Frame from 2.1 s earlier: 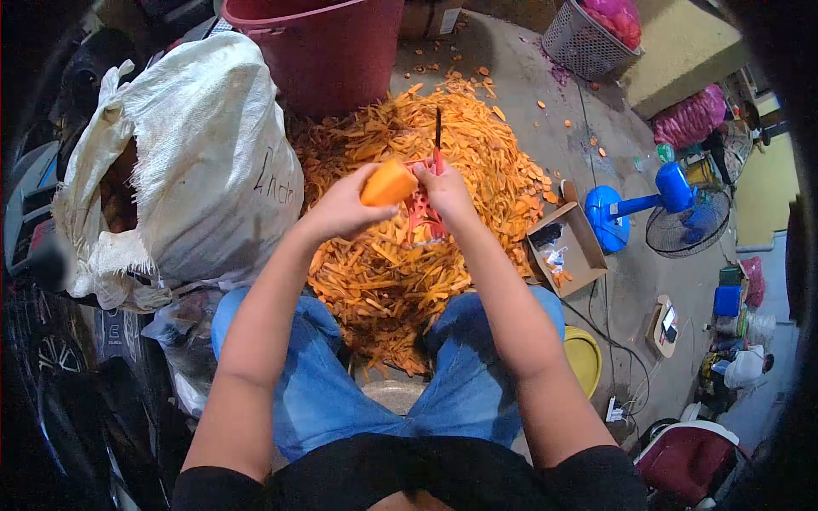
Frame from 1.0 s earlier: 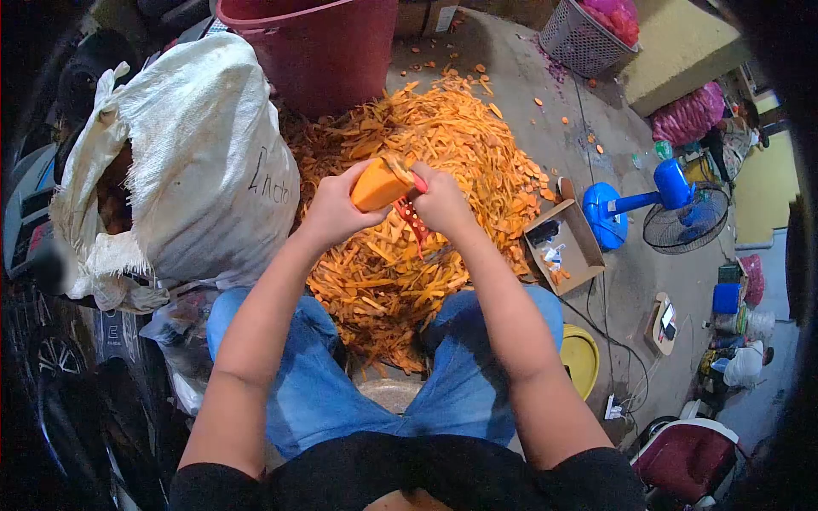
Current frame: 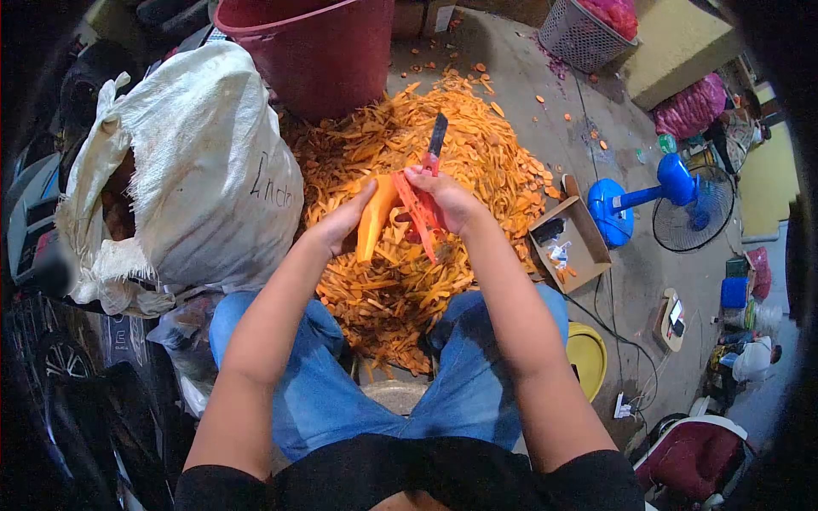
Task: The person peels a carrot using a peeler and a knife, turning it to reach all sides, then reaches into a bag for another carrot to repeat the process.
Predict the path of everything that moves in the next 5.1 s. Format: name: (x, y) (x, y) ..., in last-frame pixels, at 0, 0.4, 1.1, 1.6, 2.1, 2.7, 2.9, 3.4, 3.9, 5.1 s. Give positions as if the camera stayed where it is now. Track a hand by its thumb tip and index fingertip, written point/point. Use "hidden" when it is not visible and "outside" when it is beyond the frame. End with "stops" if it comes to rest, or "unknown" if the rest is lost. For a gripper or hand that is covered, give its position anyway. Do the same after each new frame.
orange-red plastic peeler: (419, 212) (420, 222) (427, 199) (459, 173) (450, 176) (448, 178) (446, 179) (445, 182) (447, 184) (461, 163)
red-handled knife: (435, 147) (429, 157) (450, 139) (497, 125) (484, 124) (476, 127) (474, 127) (468, 130) (469, 132) (509, 123)
left hand: (380, 181)/(396, 202) (373, 188)/(396, 223) (383, 226)/(373, 203) (207, 3)/outside (146, 240)/(142, 236) (133, 190)/(138, 186) (121, 179)/(136, 185) (141, 246)/(135, 238) (126, 240)/(116, 235) (376, 197)/(416, 198)
right hand: (410, 170)/(401, 177) (406, 186)/(399, 191) (428, 159)/(425, 162) (466, 138)/(464, 142) (456, 136)/(451, 143) (452, 138)/(450, 151) (449, 140)/(446, 151) (445, 143)/(443, 154) (447, 145)/(444, 156) (473, 122)/(462, 130)

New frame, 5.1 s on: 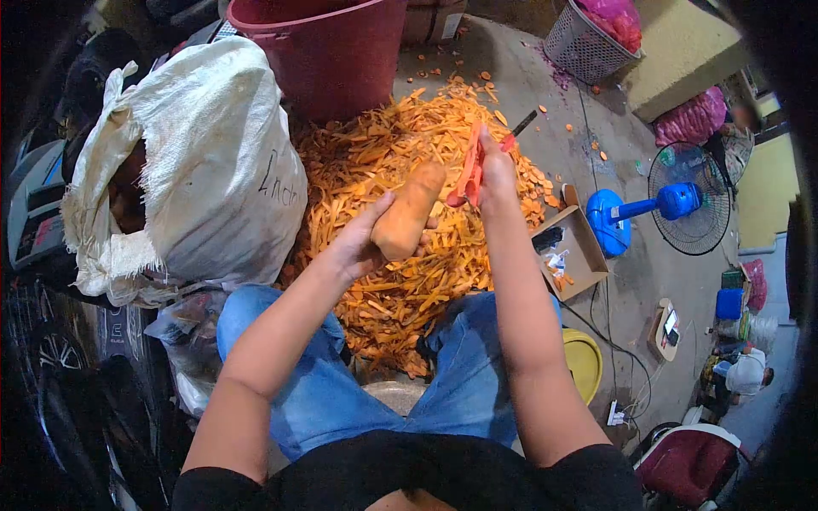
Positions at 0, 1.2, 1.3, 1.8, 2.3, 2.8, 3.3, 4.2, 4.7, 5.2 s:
carrot: (408, 212) (398, 240) (402, 239) (411, 246) (405, 239) (408, 245) (407, 242) (405, 240) (406, 240) (403, 229)
orange-red plastic peeler: (469, 170) (400, 200) (426, 172) (463, 163) (469, 165) (480, 163) (482, 161) (487, 158) (480, 158) (481, 158)
red-handled knife: (516, 133) (437, 159) (464, 149) (503, 145) (511, 150) (523, 151) (534, 141) (543, 139) (533, 134) (534, 134)
left hand: (388, 199)/(426, 202) (382, 195)/(407, 205) (395, 204)/(414, 221) (399, 210)/(421, 230) (397, 213)/(418, 232) (403, 216)/(421, 235) (402, 212)/(425, 231) (395, 210)/(419, 231) (399, 212)/(419, 233) (394, 206)/(419, 223)
right hand: (482, 131)/(471, 138) (417, 157)/(416, 168) (455, 136)/(455, 146) (482, 139)/(480, 148) (495, 141)/(493, 152) (501, 143)/(497, 155) (502, 140)/(494, 151) (512, 136)/(501, 150) (504, 133)/(496, 148) (506, 134)/(494, 145)

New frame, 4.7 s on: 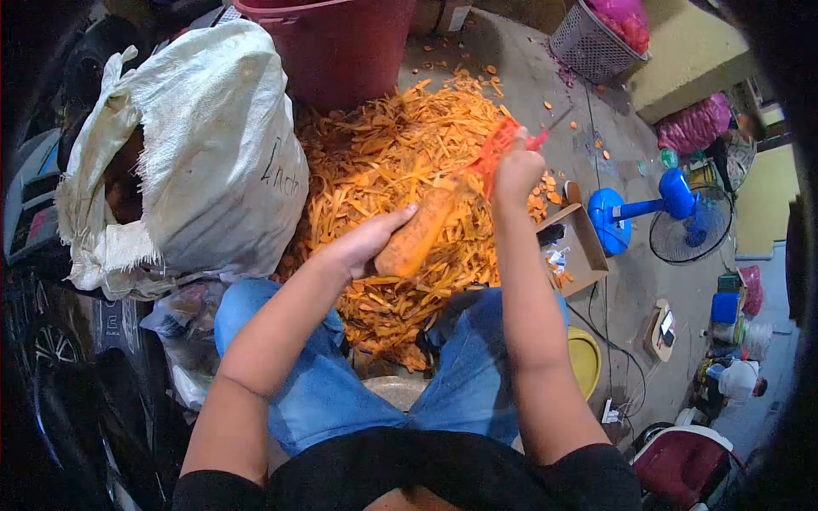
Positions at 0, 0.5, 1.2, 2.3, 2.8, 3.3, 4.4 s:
carrot: (417, 234) (413, 223) (402, 235) (411, 237) (417, 236) (422, 241) (381, 185)
orange-red plastic peeler: (492, 153) (494, 153) (409, 196) (457, 162) (479, 151) (491, 152) (438, 218)
red-handled knife: (547, 132) (549, 132) (454, 155) (504, 142) (525, 136) (534, 141) (428, 172)
left hand: (411, 206)/(430, 228) (405, 199)/(430, 217) (393, 185)/(420, 199) (404, 198)/(427, 217) (409, 206)/(427, 225) (414, 209)/(433, 231) (389, 212)/(376, 183)
right hand: (518, 129)/(509, 144) (520, 131)/(508, 141) (443, 147)/(438, 159) (493, 129)/(484, 140) (511, 127)/(503, 136) (521, 130)/(511, 143) (432, 186)/(440, 187)

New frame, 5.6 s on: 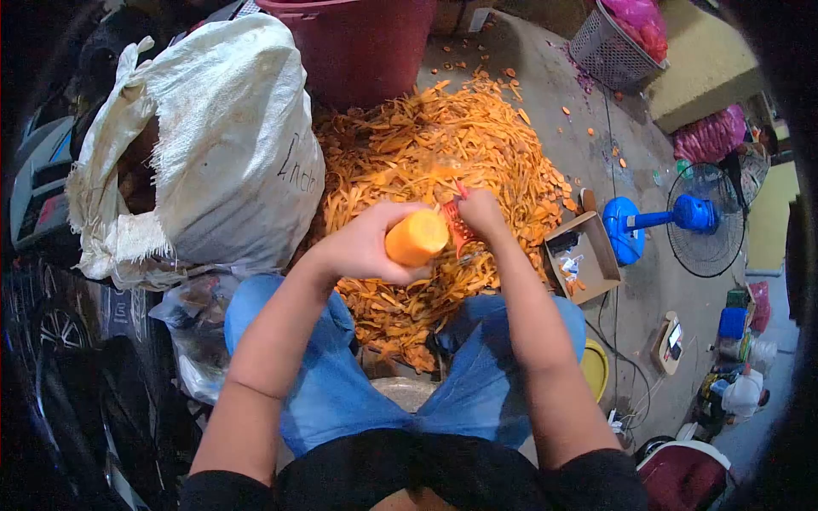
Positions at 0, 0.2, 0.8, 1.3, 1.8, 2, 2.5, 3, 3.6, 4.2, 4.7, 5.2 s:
carrot: (417, 238) (417, 218) (410, 188) (402, 179) (406, 191) (406, 199) (424, 242) (389, 263) hidden hidden hidden hidden
carrot: hidden hidden hidden hidden hidden hidden hidden hidden hidden hidden (122, 191) (343, 225)
orange-red plastic peeler: (458, 227) (431, 265) (434, 220) (440, 226) (433, 231) (435, 233) (432, 274) (462, 214) (467, 214) (460, 216) (457, 212) (469, 207)
red-handled knife: (461, 190) (457, 186) (438, 168) (425, 187) (435, 194) (437, 192) (453, 180) (466, 170) (472, 166) (459, 166) (458, 164) (481, 158)
left hand: (423, 277)/(432, 245) (433, 244)/(436, 209) (416, 222)/(407, 182) (414, 213)/(408, 178) (412, 214)/(405, 177) (414, 226)/(409, 192) (432, 259)/(436, 214) (376, 273)/(385, 243) (155, 136)/(154, 135) (159, 198)/(160, 190) (103, 188)/(96, 171) (308, 155)/(345, 163)
right hand: (456, 204)/(460, 205) (405, 231)/(402, 228) (440, 185)/(439, 175) (443, 201)/(450, 196) (439, 204)/(443, 200) (435, 204)/(438, 197) (420, 231)/(424, 231) (464, 185)/(469, 191) (466, 175)/(471, 185) (456, 179)/(462, 187) (454, 176)/(457, 180) (471, 165)/(474, 176)

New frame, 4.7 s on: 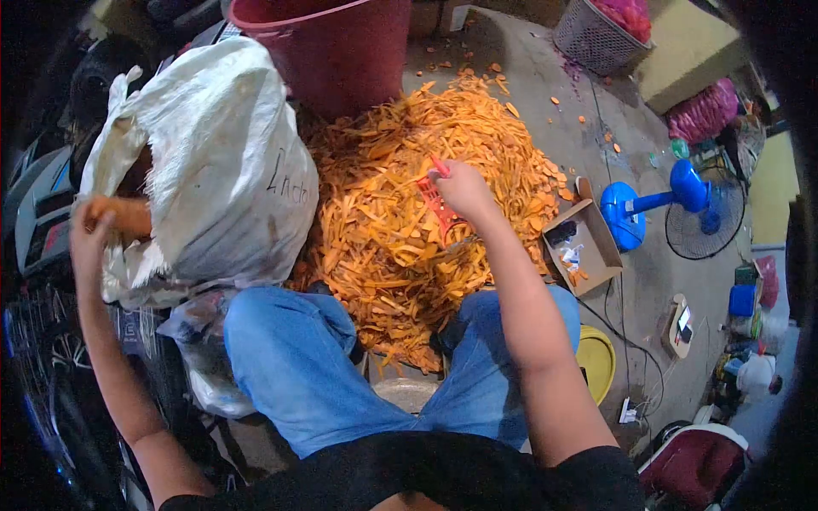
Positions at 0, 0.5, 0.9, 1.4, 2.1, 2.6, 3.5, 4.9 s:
carrot: (123, 216) (324, 232) (367, 202) (381, 196) (397, 225) (399, 230) (399, 231) (418, 253)
orange-red plastic peeler: (441, 211) (452, 205) (474, 181) (462, 175) (414, 190) (412, 196) (412, 199) (460, 162)
red-handled knife: (438, 164) (459, 155) (499, 127) (503, 124) (462, 130) (458, 134) (453, 137) (500, 141)
left hand: (104, 214)/(97, 198) (286, 170)/(321, 173) (339, 172)/(368, 173) (346, 163)/(394, 172) (388, 190)/(416, 192) (385, 190)/(417, 195) (389, 195)/(416, 196) (417, 222)/(433, 241)
right hand: (434, 175)/(439, 179) (449, 163)/(455, 173) (479, 143)/(479, 159) (473, 133)/(466, 154) (434, 141)/(425, 167) (431, 147)/(428, 175) (428, 151)/(425, 177) (492, 131)/(483, 143)

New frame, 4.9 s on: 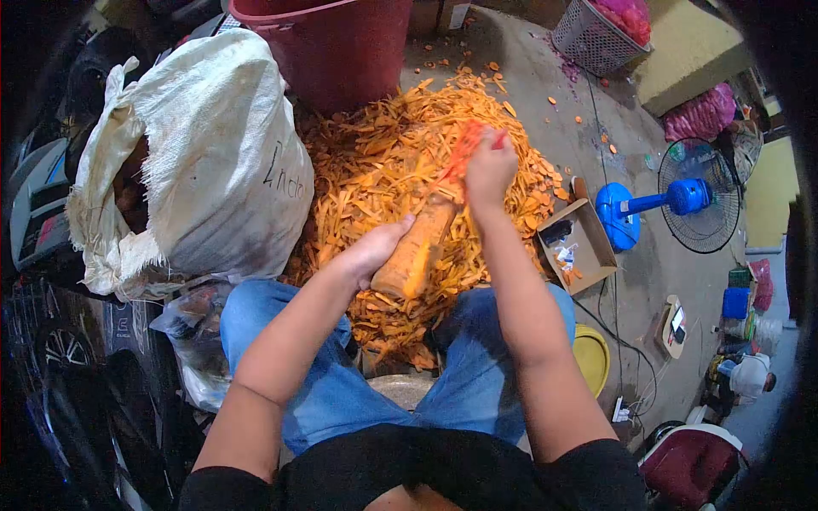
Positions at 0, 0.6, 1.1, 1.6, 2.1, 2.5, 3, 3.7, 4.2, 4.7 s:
carrot: (415, 248) (392, 228) (397, 226) (408, 235) (411, 241) (398, 247) (408, 254) (396, 219) (394, 236) (400, 252)
orange-red plastic peeler: (459, 158) (406, 197) (440, 157) (497, 150) (458, 156) (396, 202) (497, 159) (420, 189) (408, 191) (398, 206)
red-handled knife: (500, 138) (453, 138) (500, 122) (533, 143) (496, 138) (433, 154) (531, 147) (482, 138) (456, 157) (443, 156)
left hand: (415, 217)/(431, 236) (386, 190)/(413, 196) (388, 193)/(411, 205) (402, 204)/(426, 229) (405, 208)/(425, 227) (389, 186)/(412, 195) (401, 216)/(427, 242) (387, 189)/(415, 192) (386, 187)/(412, 199) (387, 191)/(415, 199)
right hand: (492, 128)/(482, 139) (425, 149)/(421, 169) (469, 122)/(455, 140) (518, 133)/(508, 144) (486, 128)/(481, 141) (416, 157)/(414, 174) (521, 137)/(511, 151) (452, 143)/(436, 163) (441, 149)/(434, 164) (427, 158)/(420, 168)

